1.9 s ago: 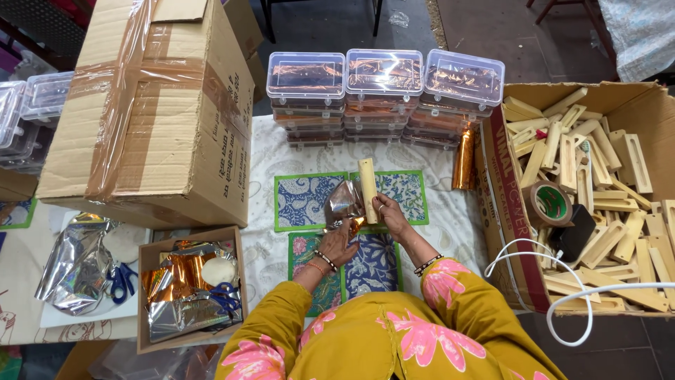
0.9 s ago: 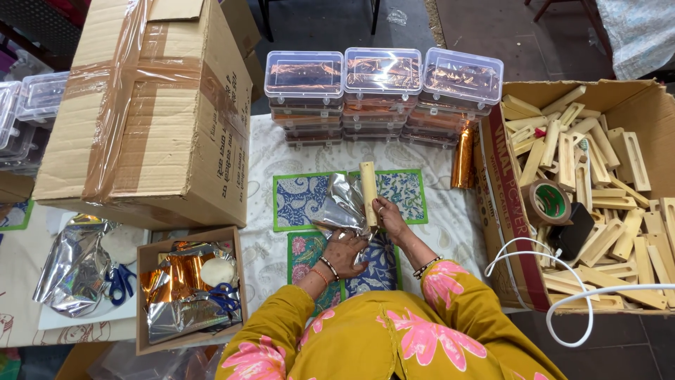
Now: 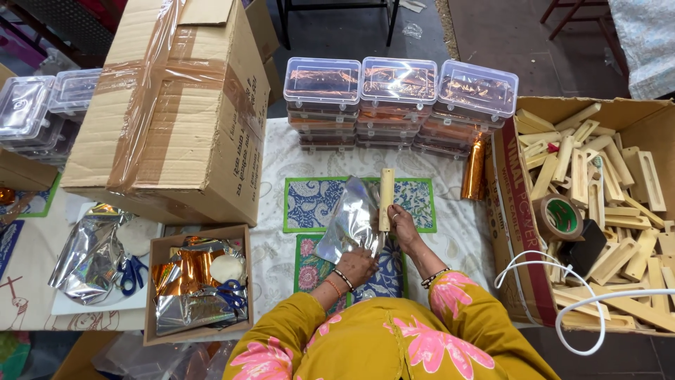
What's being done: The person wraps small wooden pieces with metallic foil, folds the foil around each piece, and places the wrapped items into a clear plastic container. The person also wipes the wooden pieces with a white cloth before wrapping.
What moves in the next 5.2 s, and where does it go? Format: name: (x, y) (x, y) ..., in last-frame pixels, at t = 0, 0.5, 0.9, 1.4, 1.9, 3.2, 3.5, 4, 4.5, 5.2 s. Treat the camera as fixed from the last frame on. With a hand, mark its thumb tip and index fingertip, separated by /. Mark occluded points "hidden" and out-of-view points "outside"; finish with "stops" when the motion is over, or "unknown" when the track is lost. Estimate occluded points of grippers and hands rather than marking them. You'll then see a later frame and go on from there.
pale wooden piece: (386, 199) (373, 205) (350, 229) (356, 236) (362, 242) (372, 236) (373, 236) (368, 236) (357, 230) (369, 226)
copper and silver foil sheet: (350, 223) (350, 222) (352, 220) (359, 212) (358, 214) (361, 208) (365, 209) (361, 209) stops
left hand: (375, 264)/(373, 264) (370, 258)/(375, 254) (372, 278)/(375, 273) (359, 254)/(357, 236) (358, 249)/(363, 232) (366, 247)/(371, 229) (366, 241)/(375, 229) (363, 243)/(370, 226) (363, 260)/(363, 241) (358, 231)/(366, 220)
right hand: (389, 207)/(381, 206) (378, 213)/(371, 210) (363, 234)/(360, 223) (365, 249)/(359, 229) (392, 212)/(396, 203) (390, 221)/(389, 222) (395, 220)/(396, 215) (379, 241)/(375, 227) (381, 238)/(371, 221) (380, 231)/(374, 220)

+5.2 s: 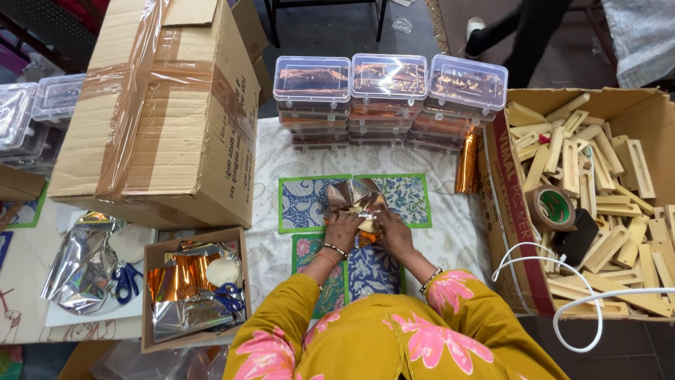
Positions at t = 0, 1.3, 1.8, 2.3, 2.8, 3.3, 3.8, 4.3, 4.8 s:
pale wooden piece: (366, 225) (368, 228) (369, 217) (368, 221) (368, 224) (367, 228) (352, 230) (351, 236) (355, 240)
copper and silver foil sheet: (356, 203) (357, 206) (357, 206) (356, 209) (348, 214) (357, 210) (352, 205) (360, 211) (358, 215)
left hand: (355, 230)/(363, 218) (361, 242)/(364, 224) (351, 232)/(358, 224) (347, 225)/(346, 206) (353, 235)/(362, 220) (354, 239)/(360, 235) (353, 255)/(361, 251) (361, 261)/(356, 262) (339, 219)/(331, 210)
right hand: (377, 230)/(371, 218) (392, 250)/(387, 239) (392, 227)/(394, 223) (393, 219)/(399, 204) (370, 223)/(370, 203) (377, 231)/(374, 220) (368, 240)/(362, 218) (367, 242)/(360, 229) (368, 248)/(362, 229)

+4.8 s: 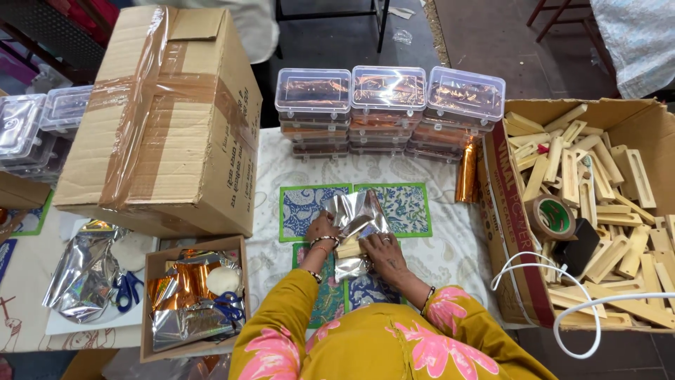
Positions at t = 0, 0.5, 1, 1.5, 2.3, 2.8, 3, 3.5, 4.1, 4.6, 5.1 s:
left hand: (338, 228)/(330, 219) (326, 210)/(324, 205) (359, 244)/(358, 222) (355, 236)/(354, 213) (351, 278)/(354, 247) (344, 251)/(342, 246) (346, 246)/(343, 241) (343, 242)/(338, 237) (353, 248)/(356, 239) (350, 246)/(356, 233) (353, 239)/(352, 234)
right hand: (368, 257)/(361, 238) (371, 257)/(361, 244) (366, 260)/(357, 242) (365, 263)/(360, 248) (366, 259)/(364, 244) (368, 250)/(365, 240) (371, 251)/(370, 239) (382, 237)/(384, 235) (381, 235)/(383, 234) (369, 250)/(368, 236) (377, 250)/(368, 229)

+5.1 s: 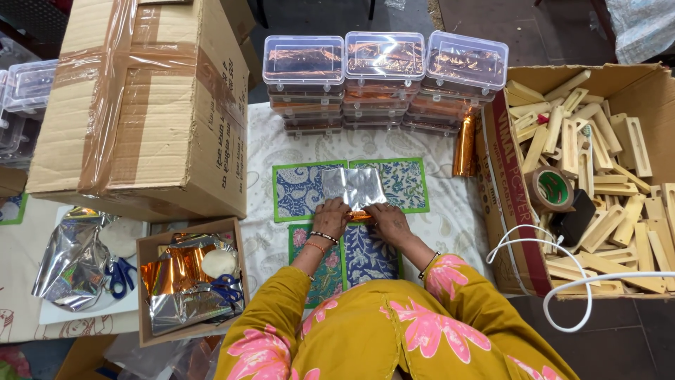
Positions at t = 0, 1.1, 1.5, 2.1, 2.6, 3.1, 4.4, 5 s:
copper and silver foil sheet: (354, 193) (359, 204) (361, 209) (363, 208) (362, 209) (360, 208) (361, 205) (361, 200)
left hand: (350, 217)/(349, 212) (341, 228)/(347, 213) (340, 233)/(350, 222) (342, 231)/(350, 219) (339, 231)/(348, 219) (338, 226)/(347, 213) (342, 209)/(348, 198) (345, 211)/(348, 192)
right hand: (374, 228)/(365, 207) (382, 229)/(370, 211) (383, 232)/(372, 220) (383, 240)/(377, 223) (386, 237)/(376, 216) (386, 226)/(379, 215) (381, 212)/(376, 199) (383, 210)/(378, 194)

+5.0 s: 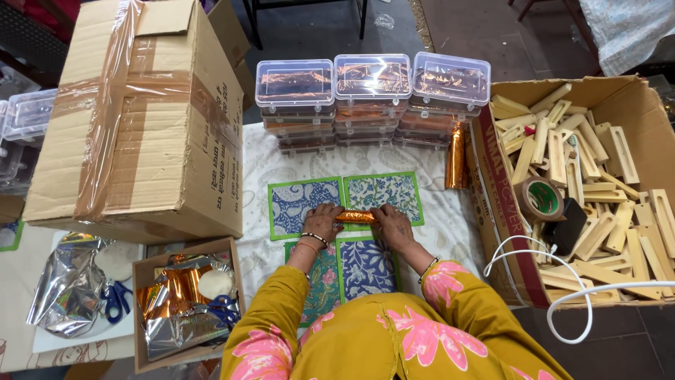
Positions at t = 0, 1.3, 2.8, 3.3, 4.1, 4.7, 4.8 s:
copper and silver foil sheet: (355, 216) (355, 213) (347, 229) (355, 227) (391, 206) (453, 166) (453, 165)
left hand: (340, 228)/(343, 208) (337, 214)/(338, 203) (319, 217)/(321, 216) (331, 230)/(334, 215) (317, 228)/(317, 222) (301, 240)/(303, 236) (301, 240)/(302, 236)
right hand: (378, 225)/(371, 210) (378, 223)/(367, 215) (376, 238)/(367, 225) (388, 224)/(378, 219) (410, 227)/(408, 214) (460, 187)/(458, 185) (459, 183)/(457, 182)

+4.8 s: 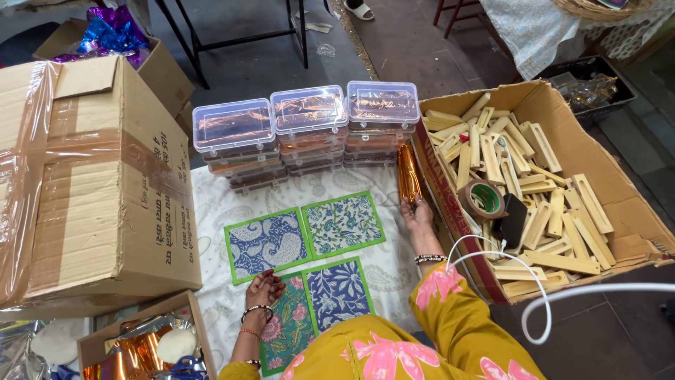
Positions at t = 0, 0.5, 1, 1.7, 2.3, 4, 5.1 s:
left hand: (271, 274)/(272, 270) (272, 275)/(273, 269) (275, 270)/(277, 264) (292, 282)/(285, 270) (292, 331)/(256, 322) unknown
right hand: (417, 193)/(416, 193) (413, 186)/(415, 182) (380, 248)/(381, 237) (362, 277)/(362, 257) (350, 328)/(336, 301) (360, 311)/(343, 287) (343, 272)/(339, 266)

